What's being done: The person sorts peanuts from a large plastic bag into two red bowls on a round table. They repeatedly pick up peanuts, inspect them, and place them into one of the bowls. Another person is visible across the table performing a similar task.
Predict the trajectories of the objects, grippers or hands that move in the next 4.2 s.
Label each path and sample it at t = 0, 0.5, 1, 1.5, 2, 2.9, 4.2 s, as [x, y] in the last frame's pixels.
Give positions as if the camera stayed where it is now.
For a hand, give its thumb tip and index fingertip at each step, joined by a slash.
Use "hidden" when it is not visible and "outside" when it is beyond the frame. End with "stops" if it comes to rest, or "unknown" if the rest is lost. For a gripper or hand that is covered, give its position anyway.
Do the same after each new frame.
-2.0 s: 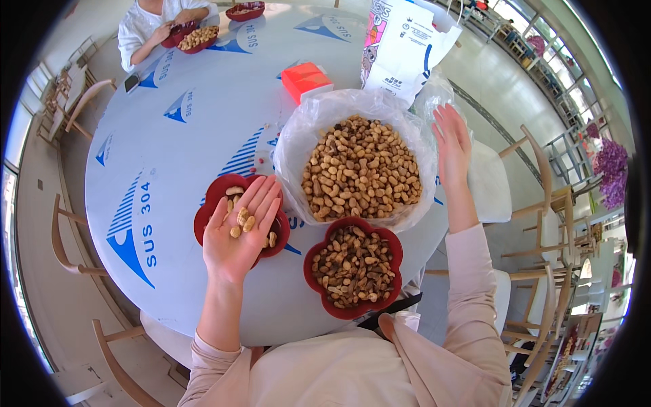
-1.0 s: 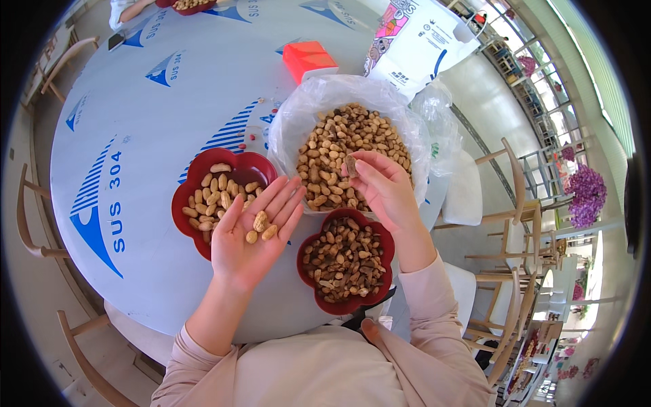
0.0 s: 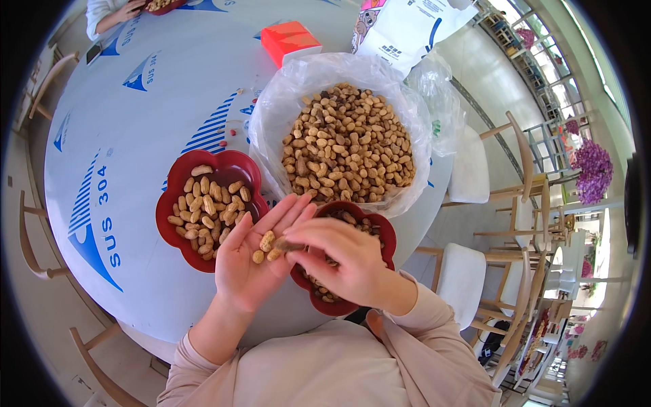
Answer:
handful of peanuts: [267, 247] [242, 242] [255, 249] [259, 253] stops
left hand: [246, 212]/[291, 193] [218, 203]/[256, 176] [228, 207]/[267, 179] [244, 213]/[281, 190] [247, 211]/[286, 189] [250, 215]/[289, 194] [243, 213]/[284, 193]
right hand: [299, 251]/[293, 233] [319, 168]/[326, 162] [301, 239]/[303, 223] [383, 185]/[382, 170] [342, 153]/[346, 147] [390, 156]/[389, 144] [353, 136]/[345, 126]

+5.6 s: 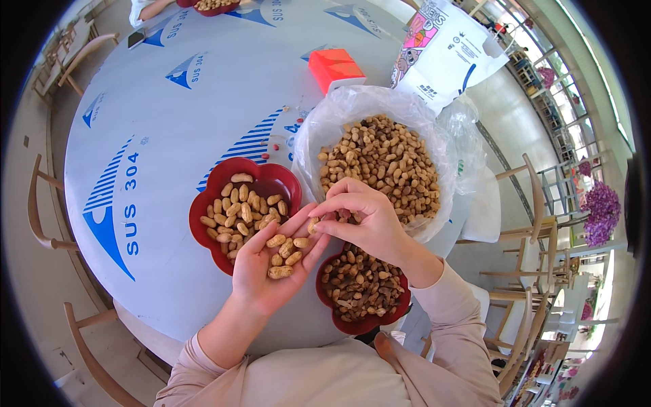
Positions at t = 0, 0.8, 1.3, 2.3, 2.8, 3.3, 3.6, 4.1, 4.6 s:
handful of peanuts: [285, 254] [276, 245] [266, 234] [260, 235] [258, 231] [263, 230] [249, 221] [231, 218] hidden
left hand: [272, 221]/[310, 203] [262, 216]/[296, 193] [247, 207]/[279, 180] [245, 210]/[271, 182] [242, 209]/[266, 183] [248, 207]/[276, 182] [230, 201]/[253, 169] [192, 191]/[229, 167] [191, 194]/[226, 172]
right hand: [322, 228]/[315, 214] [379, 183]/[379, 179] [359, 148]/[357, 141] [355, 135]/[351, 128] [355, 131]/[353, 123] [309, 215]/[304, 205] [318, 261]/[301, 254] [319, 265]/[317, 261] [311, 287]/[302, 278]

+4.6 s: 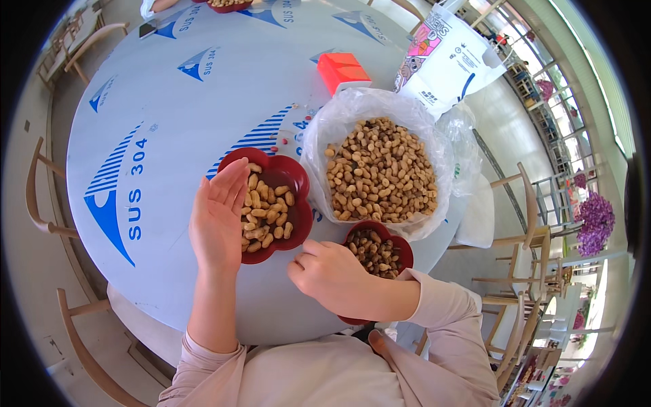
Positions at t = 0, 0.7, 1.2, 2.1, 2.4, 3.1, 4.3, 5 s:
handful of peanuts: hidden hidden hidden hidden [354, 227] [302, 237] [294, 235] [303, 236]
left hand: [202, 178]/[238, 161] [234, 186]/[269, 175] [265, 199]/[301, 195] [290, 213]/[322, 215] [301, 218]/[335, 223] [291, 211]/[324, 204] [280, 208]/[312, 201] [288, 210]/[324, 204]
right hand: [313, 277]/[305, 268] [391, 198]/[386, 187] [387, 198]/[389, 191] [379, 211]/[380, 201] [355, 235]/[356, 219] [395, 176]/[387, 165] [385, 172]/[376, 160] [376, 183]/[377, 173]

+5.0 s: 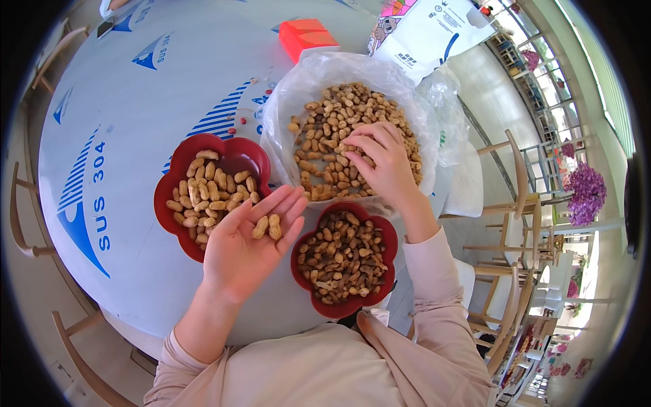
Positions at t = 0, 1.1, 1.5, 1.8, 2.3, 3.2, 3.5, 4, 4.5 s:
clear plastic bag of peanuts: [350, 135] [350, 135] [350, 135] [350, 135] [350, 135] [350, 135] [349, 135] [364, 108] [351, 125]
handful of peanuts: [267, 227] [276, 234] [273, 234] [195, 200] hidden hidden hidden hidden hidden
left hand: [248, 200]/[289, 187] [254, 204]/[295, 192] [247, 203]/[287, 192] [151, 186]/[183, 151] [184, 195]/[226, 169] [276, 220]/[287, 200] [287, 187]/[299, 178] [312, 88]/[320, 83] [293, 184]/[305, 179]
right hand: [348, 157]/[348, 146] [342, 168]/[346, 145] [348, 178]/[345, 156] [377, 166]/[368, 156] [375, 195]/[364, 193] [391, 232]/[397, 216] [384, 221]/[390, 214] [428, 133]/[433, 133] [381, 209]/[379, 204]

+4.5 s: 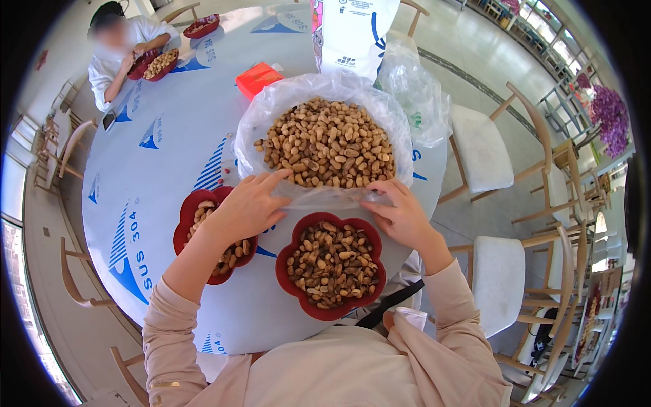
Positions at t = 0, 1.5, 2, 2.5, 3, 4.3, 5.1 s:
clear plastic bag of peanuts: [324, 140] [315, 151] stops
handful of peanuts: hidden hidden [299, 229] [272, 247] [279, 251] stops
left hand: [280, 208]/[288, 201] [249, 219]/[275, 207] [261, 226]/[296, 216] [264, 228]/[292, 214] [273, 230]/[305, 216] [272, 228]/[298, 217] [264, 229]/[290, 216]
right hand: [373, 209]/[368, 206] [347, 171]/[346, 164] [307, 235]/[298, 213] [341, 194]/[343, 181] [330, 218]/[324, 202] [324, 157]/[317, 143] [362, 148]/[356, 137]

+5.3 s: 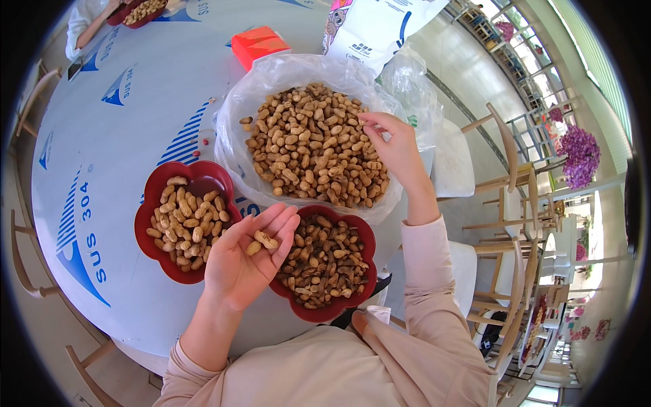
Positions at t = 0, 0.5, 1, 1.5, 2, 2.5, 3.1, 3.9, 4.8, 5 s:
handful of peanuts: [262, 242] [263, 242] [270, 241] [271, 243] [280, 247] [278, 245] [279, 247] [276, 243] [273, 243] [270, 246]
left hand: [246, 216]/[279, 205] [242, 215]/[282, 200] [250, 217]/[287, 203] [252, 218]/[286, 203] [257, 226]/[296, 214] [257, 223]/[293, 212] [262, 226]/[296, 214] [259, 221]/[291, 210] [256, 219]/[280, 211] [257, 219]/[267, 226]
right hand: [364, 129]/[361, 118] [327, 143]/[334, 135] [351, 115]/[346, 104] [351, 114]/[349, 105] [310, 214]/[308, 206] [356, 151]/[357, 143] [336, 145]/[326, 137] [318, 148]/[316, 134] [320, 177]/[317, 160] [320, 178]/[319, 162]

